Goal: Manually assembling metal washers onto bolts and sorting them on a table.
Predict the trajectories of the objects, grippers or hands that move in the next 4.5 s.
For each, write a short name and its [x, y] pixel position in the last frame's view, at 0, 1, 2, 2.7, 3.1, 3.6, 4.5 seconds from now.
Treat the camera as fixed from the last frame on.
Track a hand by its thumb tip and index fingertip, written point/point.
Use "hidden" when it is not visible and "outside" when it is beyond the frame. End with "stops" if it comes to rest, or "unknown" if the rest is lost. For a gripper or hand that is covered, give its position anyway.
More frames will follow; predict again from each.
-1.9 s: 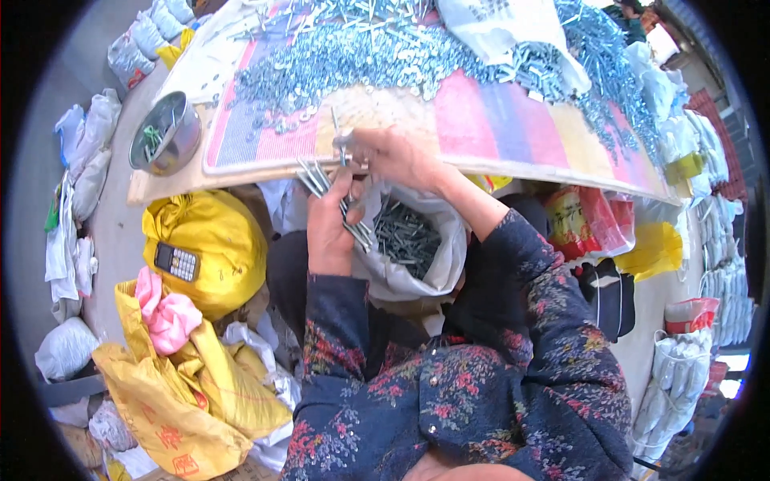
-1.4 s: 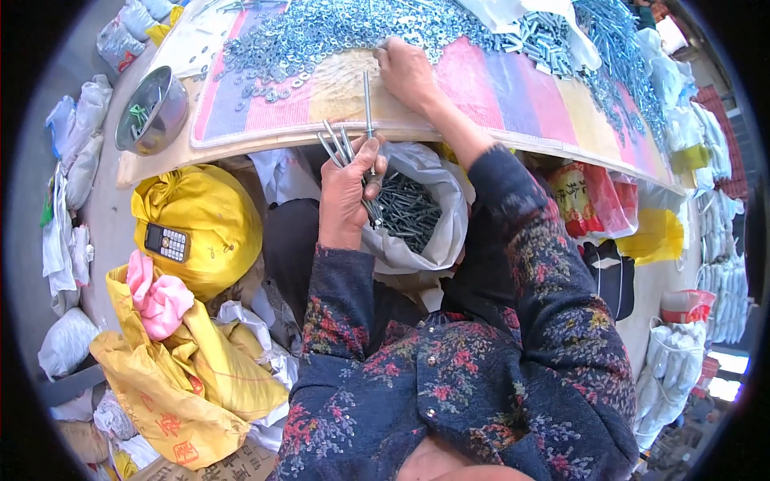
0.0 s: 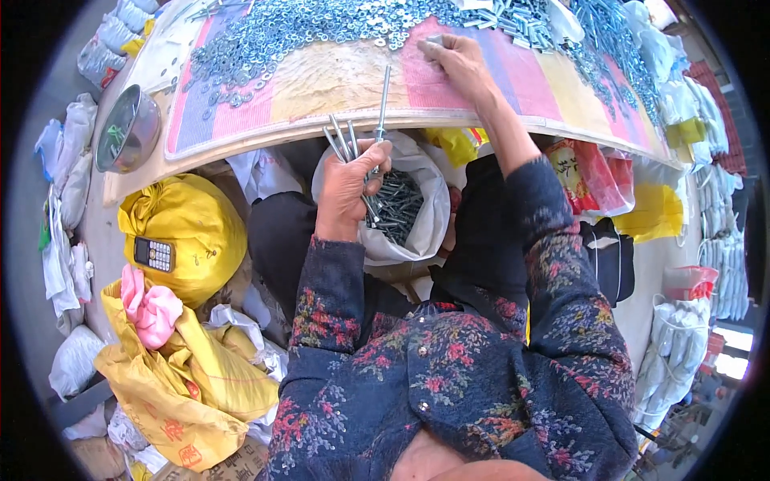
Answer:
bunch of long steel bolts: [356, 172] [322, 170] [306, 167] [324, 168] [353, 185] [375, 181] [363, 173]
long steel bolt: [384, 108] [337, 106] [304, 96] [384, 110] hidden hidden hidden
left hand: [384, 148]/[384, 146] [346, 153]/[343, 153] [328, 133]/[328, 132] [358, 153]/[361, 154] [381, 172]/[393, 179] [400, 161]/[407, 165] [387, 146]/[397, 158]
right hand: [422, 47]/[428, 56] [371, 83]/[354, 88] [369, 96]/[330, 106] [365, 131]/[363, 140] [366, 148]/[354, 149] [372, 138]/[380, 157] [470, 25]/[469, 19]

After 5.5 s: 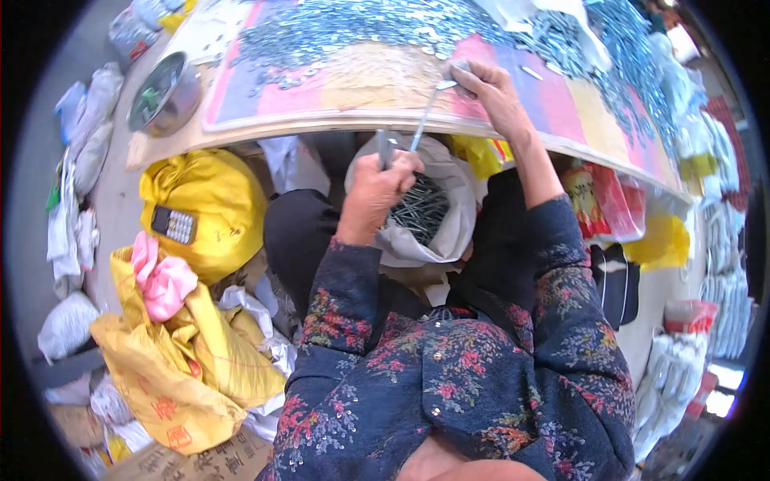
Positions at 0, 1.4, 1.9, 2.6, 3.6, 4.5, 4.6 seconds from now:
bunch of long steel bolts: [386, 162] [341, 166] [363, 163] [339, 152] [390, 170] stops
long steel bolt: [422, 124] [344, 108] [380, 108] [352, 88] [417, 119] stops
left hand: [411, 159]/[419, 170] [353, 130]/[362, 128] [384, 138]/[390, 136] [360, 119]/[367, 121] [418, 154]/[421, 150] [410, 149]/[406, 151] [414, 149]/[409, 152]
right hand: [459, 71]/[452, 77] [440, 62]/[428, 49] [386, 64]/[394, 63] [368, 63]/[360, 52] [432, 72]/[422, 74] [472, 46]/[477, 43] [475, 46]/[480, 44]

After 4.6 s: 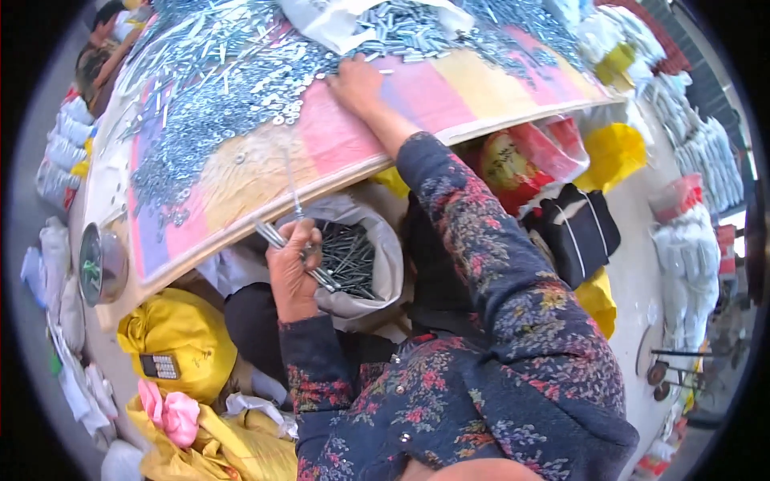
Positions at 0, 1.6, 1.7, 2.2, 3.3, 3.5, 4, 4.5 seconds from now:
bunch of long steel bolts: [296, 256] [287, 262] [286, 261] [270, 254] [263, 252] [248, 280] [247, 271] [289, 280]
long steel bolt: [292, 189] [286, 194] [285, 193] [260, 194] [253, 190] [222, 229] [253, 202] hidden
left hand: [305, 223]/[304, 226] [298, 233]/[304, 231] [297, 234]/[302, 232] [285, 225]/[285, 223] [279, 222]/[280, 215] [245, 252]/[249, 245] [270, 242]/[277, 246] [298, 255]/[310, 254]
right hand: [335, 76]/[341, 71] [271, 150]/[282, 151] [272, 148]/[278, 152] [275, 150]/[266, 166] [282, 171]/[274, 172] [249, 272]/[231, 255] [259, 238]/[267, 228] [321, 226]/[324, 221]

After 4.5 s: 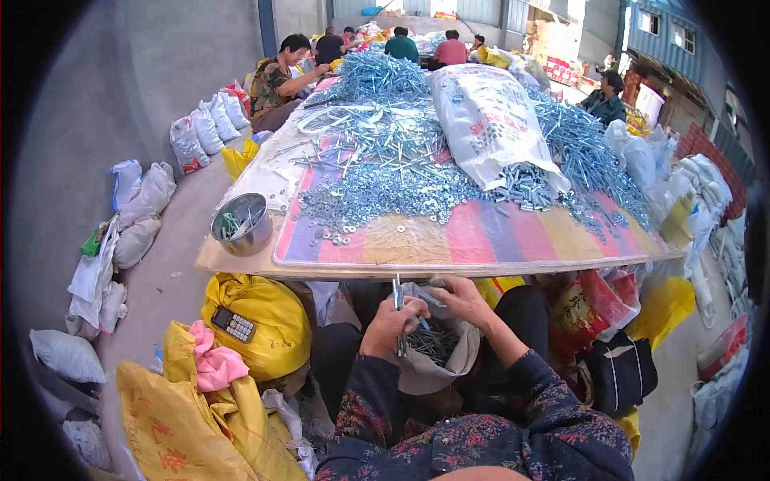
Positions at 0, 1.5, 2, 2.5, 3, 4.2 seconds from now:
bunch of long steel bolts: [399, 315] [412, 301] [408, 303] [384, 300] [384, 299] [368, 296]
long steel bolt: hidden [431, 263] [434, 276] [406, 257] [395, 257] [375, 253]
left hand: [416, 299]/[422, 304] [431, 286]/[435, 294] [428, 298]/[431, 309] [406, 283]/[407, 286] [403, 279]/[406, 279] [382, 270]/[386, 272]
right hand: [436, 290]/[436, 291] [470, 219]/[474, 217] [443, 240]/[447, 243] [399, 270]/[399, 276] [402, 218]/[405, 214] [371, 210]/[375, 207]

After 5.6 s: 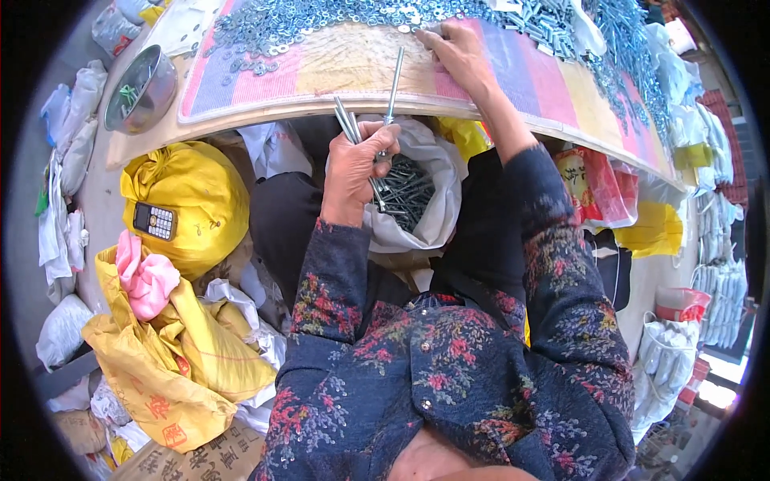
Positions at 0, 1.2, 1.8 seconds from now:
bunch of long steel bolts: [359, 152] [324, 145] [313, 159]
long steel bolt: [395, 89] [334, 74] [311, 84]
left hand: [395, 129]/[389, 133] [348, 111]/[346, 111] [327, 114]/[329, 115]
right hand: [419, 34]/[430, 39] [430, 61]/[372, 59] [358, 148]/[335, 123]

